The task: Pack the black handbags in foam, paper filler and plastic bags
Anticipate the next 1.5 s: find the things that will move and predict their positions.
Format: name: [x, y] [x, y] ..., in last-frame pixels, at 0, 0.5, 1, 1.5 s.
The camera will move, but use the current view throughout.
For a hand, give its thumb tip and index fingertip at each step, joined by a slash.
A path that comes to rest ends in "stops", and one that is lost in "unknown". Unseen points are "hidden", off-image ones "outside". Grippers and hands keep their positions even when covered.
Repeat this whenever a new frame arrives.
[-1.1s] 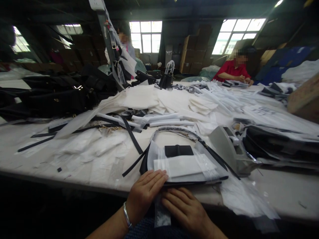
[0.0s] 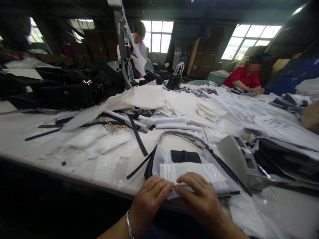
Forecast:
long clear plastic band: [173, 191] [169, 180] [168, 173] [170, 172]
left hand: [167, 192]/[174, 185] [161, 196]/[170, 183] [165, 178]/[166, 164] [165, 176]/[171, 171]
right hand: [183, 187]/[175, 188] [173, 180]/[177, 184] [174, 178]/[177, 181] [175, 176]/[174, 173]

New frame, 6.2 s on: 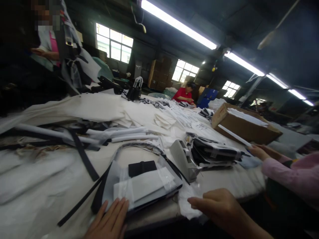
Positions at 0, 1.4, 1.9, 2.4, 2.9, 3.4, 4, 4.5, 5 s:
long clear plastic band: hidden [120, 192] [123, 189] [123, 188] [122, 191] [126, 196] [124, 192] [124, 192] [126, 190]
right hand: [198, 205]/[190, 202] [128, 199]/[131, 195] [127, 198]/[127, 197] [129, 197]/[129, 196] [129, 196]/[128, 194] [127, 191]/[128, 185] [128, 186]/[132, 183] [131, 187]/[131, 177] [124, 165]/[130, 160]

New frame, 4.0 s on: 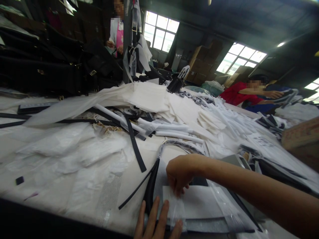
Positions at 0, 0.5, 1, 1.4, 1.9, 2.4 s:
long clear plastic band: [176, 206] [175, 204] [176, 202] [176, 202] [176, 202] [177, 190]
right hand: [179, 199]/[184, 198] [180, 200]/[184, 190] [172, 169]/[179, 165] [173, 207]/[166, 177] [190, 172]/[183, 170] [208, 220]/[208, 190]

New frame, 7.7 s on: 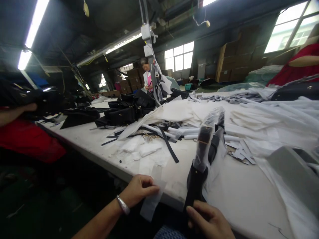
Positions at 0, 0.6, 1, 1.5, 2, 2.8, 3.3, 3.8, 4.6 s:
black handbag wrapped in white foam: [207, 156] [203, 162] [203, 160] [204, 159] [203, 160] [205, 158] [206, 152] [204, 150] [203, 155]
small clear plastic sleeve: [152, 201] [165, 224] [166, 227] [168, 227] [169, 226] [183, 206] [187, 196] [185, 196] [191, 194]
left hand: [159, 187]/[155, 191] [170, 224]/[175, 224] [171, 225]/[172, 225] [173, 231]/[171, 225] [175, 229]/[173, 223] [187, 193]/[184, 192] [191, 175]/[190, 174] [187, 178]/[187, 179] [189, 183]/[191, 185]
right hand: [187, 207]/[190, 225] [185, 208]/[183, 214] [185, 208]/[184, 215] [183, 207]/[184, 214] [183, 205]/[183, 214] [193, 199]/[189, 191] [193, 187]/[191, 186] [189, 181]/[188, 185] [192, 179]/[194, 196]

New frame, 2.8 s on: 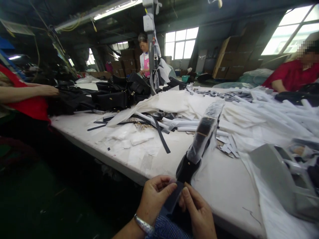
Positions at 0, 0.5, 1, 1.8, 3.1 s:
black handbag wrapped in white foam: [198, 151] [201, 146] [199, 144] [198, 148] [199, 148]
small clear plastic sleeve: [172, 196] [177, 187] [175, 186] [182, 185] [178, 192]
left hand: [177, 184]/[175, 182] [184, 167]/[182, 166] [179, 170]/[179, 170] [181, 175]/[183, 176] unknown
right hand: [183, 189]/[179, 181] [185, 179]/[182, 177] [181, 172]/[179, 176] [185, 171]/[184, 187] [186, 173]/[189, 191]

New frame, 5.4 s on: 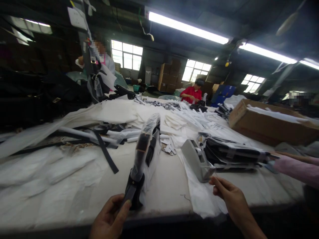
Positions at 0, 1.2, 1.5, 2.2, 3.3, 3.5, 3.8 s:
small clear plastic sleeve: hidden [131, 203] [129, 212] [130, 207] [129, 211] [133, 201] [124, 210]
piece of clear tape: [213, 175] [133, 201] [133, 205] hidden hidden hidden hidden
right hand: [211, 179]/[210, 179] [133, 201]/[134, 209] [131, 199]/[132, 205] [138, 211]/[133, 210] [137, 208]/[126, 211] [159, 195]/[151, 197] [168, 145]/[166, 132]

